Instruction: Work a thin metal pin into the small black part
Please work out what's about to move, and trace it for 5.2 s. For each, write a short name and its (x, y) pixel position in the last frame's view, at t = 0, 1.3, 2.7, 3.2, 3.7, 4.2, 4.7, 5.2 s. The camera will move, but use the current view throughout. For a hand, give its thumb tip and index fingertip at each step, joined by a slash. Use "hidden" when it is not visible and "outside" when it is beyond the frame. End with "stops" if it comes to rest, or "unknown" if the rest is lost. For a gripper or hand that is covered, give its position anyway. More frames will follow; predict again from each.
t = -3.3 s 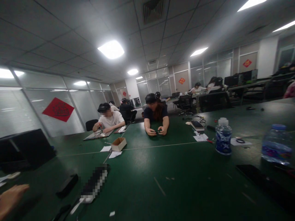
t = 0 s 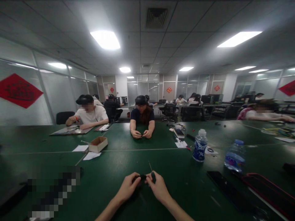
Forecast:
small black plastic part: (143, 177) (134, 171) (135, 173) (135, 174) (137, 178) (135, 175) (133, 173) (132, 171)
thin metal pin tool with a dark handle: (153, 174) (145, 180) (145, 182) (145, 183) (150, 174) (148, 180) stops
left hand: (141, 176)/(142, 180) (133, 170)/(135, 166) (136, 174)/(137, 169) (137, 175)/(138, 171) (140, 179)/(140, 179) (135, 173)/(138, 172) (133, 171)/(134, 168) (132, 170)/(134, 168)
right hand: (147, 177)/(149, 181) (145, 184)/(144, 180) (145, 184)/(144, 181) (145, 186)/(144, 183) (149, 176)/(148, 176) (146, 181)/(145, 182) (146, 184)/(145, 181) (144, 184)/(143, 180)

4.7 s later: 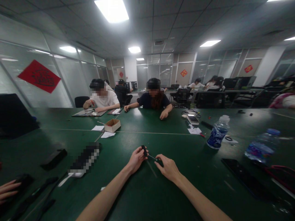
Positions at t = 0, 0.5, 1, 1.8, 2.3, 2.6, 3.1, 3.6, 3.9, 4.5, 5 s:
left hand: (144, 150)/(145, 148) (144, 149)/(145, 147) (144, 150)/(145, 147) (150, 156)/(148, 154) (151, 158)/(148, 155) (151, 157)/(148, 155) (146, 152)/(145, 148) (144, 150)/(145, 145) (144, 150)/(145, 145) (146, 152)/(146, 147) (148, 155)/(147, 152)

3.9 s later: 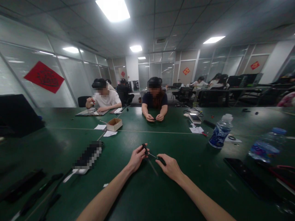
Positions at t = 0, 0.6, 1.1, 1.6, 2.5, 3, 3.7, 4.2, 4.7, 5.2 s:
small black plastic part: (145, 149) (146, 149) (146, 151) (146, 152) (146, 150) (143, 153) (144, 156) (144, 155) (143, 159) (142, 159)
thin metal pin tool with a dark handle: (158, 158) (159, 157) (158, 158) (158, 160) (157, 157) (156, 157) (155, 158) (156, 159) (157, 163) (157, 164)
left hand: (145, 148)/(146, 144) (147, 151)/(148, 145) (149, 153)/(148, 150) (149, 154)/(149, 153) (149, 153)/(150, 149) (143, 147)/(146, 152) (145, 148)/(147, 155) (145, 148)/(148, 155) (147, 152)/(148, 161) (147, 153)/(147, 163)
right hand: (158, 160)/(156, 157) (158, 160)/(157, 157) (159, 160)/(156, 156) (159, 162)/(156, 158) (157, 157)/(156, 156) (158, 158)/(155, 157) (156, 161)/(155, 157) (156, 161)/(153, 158) (156, 166)/(153, 164) (156, 167)/(153, 165)

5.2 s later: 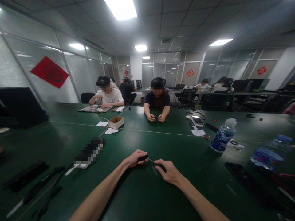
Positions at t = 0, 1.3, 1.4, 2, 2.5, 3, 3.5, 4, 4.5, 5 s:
small black plastic part: (143, 158) (144, 158) (144, 159) (143, 158) (144, 159) (144, 165) (144, 161) (145, 160) (145, 155) (145, 155)
thin metal pin tool with a dark handle: (157, 164) (158, 164) (158, 165) (158, 164) (158, 164) (155, 170) (154, 169) (154, 168) (152, 165) (152, 167)
left hand: (148, 152)/(147, 162) (148, 152)/(148, 160) (149, 153)/(148, 161) (148, 152)/(148, 161) (149, 153)/(148, 161) (150, 161)/(148, 168) (149, 155)/(148, 164) (148, 154)/(148, 162) (145, 146)/(149, 153) (146, 147)/(149, 153)
right hand: (156, 166)/(153, 164) (156, 167)/(154, 165) (157, 167)/(154, 165) (157, 166)/(154, 164) (156, 167)/(154, 166) (154, 173)/(151, 171) (153, 173)/(150, 170) (152, 171)/(150, 169) (152, 168)/(150, 165) (151, 170)/(148, 167)

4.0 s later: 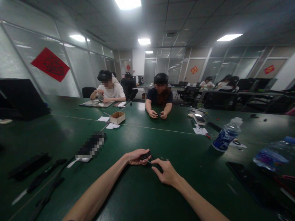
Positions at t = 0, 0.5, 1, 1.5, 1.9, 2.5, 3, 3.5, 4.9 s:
small black plastic part: (146, 156) (146, 151) (146, 151) (146, 150) (149, 147) (150, 149) (150, 150) (150, 150) (145, 154)
thin metal pin tool with a dark handle: (155, 165) (153, 161) (153, 163) (154, 161) (155, 156) (156, 156) (158, 155) (156, 155) (160, 158)
left hand: (150, 150)/(149, 158) (147, 142)/(150, 149) (147, 143)/(150, 149) (146, 142)/(149, 148) (146, 143)/(149, 146) (149, 150)/(148, 147) (147, 152)/(150, 147) (149, 153)/(152, 148) (145, 157)/(146, 152)
right hand: (153, 167)/(151, 165) (153, 164)/(151, 161) (152, 166)/(149, 163) (153, 165)/(150, 161) (156, 159)/(154, 156) (156, 157)/(154, 156) (157, 156)/(155, 155) (156, 156)/(155, 155) (159, 159)/(158, 157)

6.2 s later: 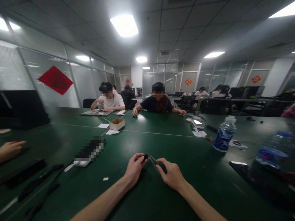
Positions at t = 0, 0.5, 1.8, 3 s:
small black plastic part: (146, 157) (145, 158) (152, 162) (152, 164)
thin metal pin tool with a dark handle: (159, 163) (158, 165) (166, 168) (167, 168)
left hand: (144, 156)/(143, 155) (143, 156)/(142, 157) (155, 155)/(153, 157) (155, 153)/(157, 162)
right hand: (158, 165)/(156, 162) (157, 167)/(155, 164) (167, 171)/(164, 168) (167, 172)/(163, 166)

